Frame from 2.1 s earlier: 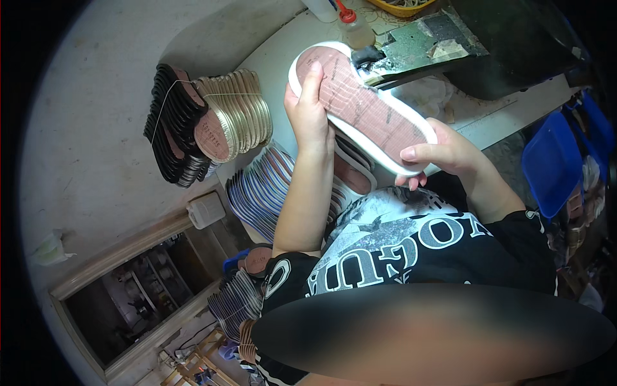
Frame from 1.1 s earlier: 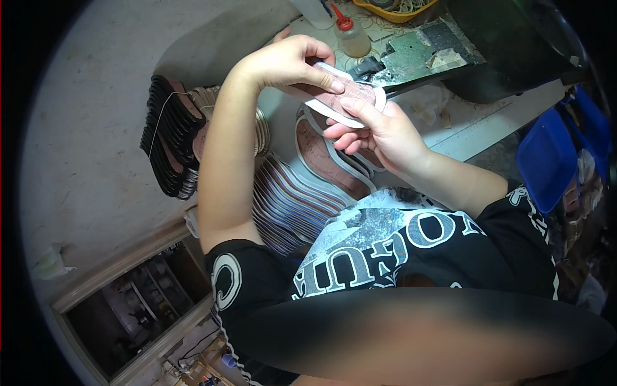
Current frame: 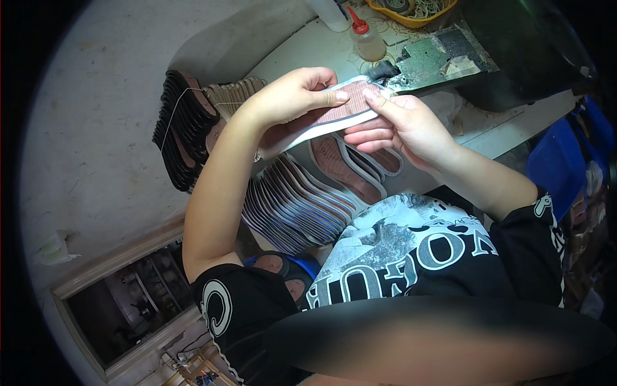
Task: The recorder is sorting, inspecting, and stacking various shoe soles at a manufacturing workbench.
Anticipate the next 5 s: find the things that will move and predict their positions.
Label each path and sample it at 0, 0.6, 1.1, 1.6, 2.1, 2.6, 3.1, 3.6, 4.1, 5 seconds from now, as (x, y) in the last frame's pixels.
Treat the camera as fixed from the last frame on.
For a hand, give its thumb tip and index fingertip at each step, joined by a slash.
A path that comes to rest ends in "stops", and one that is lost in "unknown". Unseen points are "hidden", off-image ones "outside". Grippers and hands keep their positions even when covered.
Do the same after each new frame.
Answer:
pink insole with silver edge binding: (320, 118) (375, 156) (375, 123) (358, 106) (345, 96) (339, 104) (339, 129) (379, 134) (363, 115) (351, 156)
left hand: (348, 98)/(338, 101) (369, 100)/(355, 131) (354, 71)/(332, 106) (350, 93)/(350, 88) (345, 82)/(321, 53) (338, 94)/(329, 86) (348, 105)/(341, 116) (366, 121)/(360, 145) (340, 91)/(333, 111) (362, 162)/(355, 144)
right hand: (372, 90)/(352, 113) (378, 107)/(367, 118) (400, 147)/(388, 151) (382, 106)/(369, 119) (371, 121)/(359, 130) (374, 93)/(356, 112) (371, 96)/(363, 115) (383, 135)/(378, 132) (389, 139)/(378, 141) (379, 156)/(392, 151)

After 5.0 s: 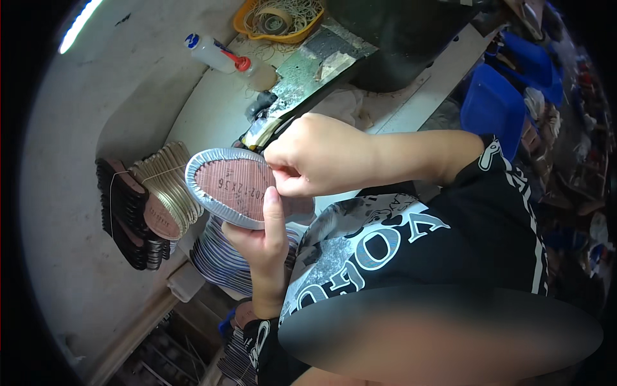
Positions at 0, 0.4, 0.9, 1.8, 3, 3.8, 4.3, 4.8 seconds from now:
pink insole with silver edge binding: (258, 191) (252, 184) (255, 183) (256, 187) (252, 204) (277, 152) (250, 178) (258, 175)
left hand: (270, 192)/(259, 178) (263, 184)/(258, 171) (260, 187)/(251, 173) (255, 190)/(242, 173) (269, 202)/(249, 182) (244, 139)/(252, 145) (203, 164)/(214, 160) (260, 224)/(224, 230)
right hand: (283, 180)/(295, 172) (277, 163)/(275, 154) (275, 158)/(277, 163) (265, 163)/(275, 164) (272, 171)/(285, 169) (320, 181)/(321, 193) (298, 207)/(309, 210) (272, 223)/(282, 216)

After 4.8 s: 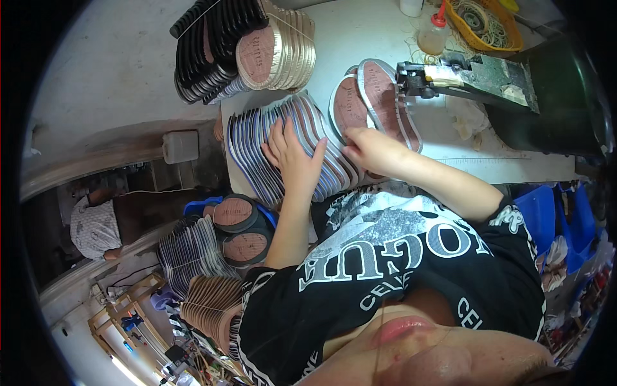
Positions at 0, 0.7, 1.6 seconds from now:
pink insole with unfolded white edging: (335, 156) (327, 134) (374, 127)
left hand: (323, 143)/(288, 121) (295, 121)/(289, 105) (365, 97)/(365, 85)
right hand: (342, 150)/(352, 152) (370, 147)/(372, 144) (385, 154)/(375, 145)

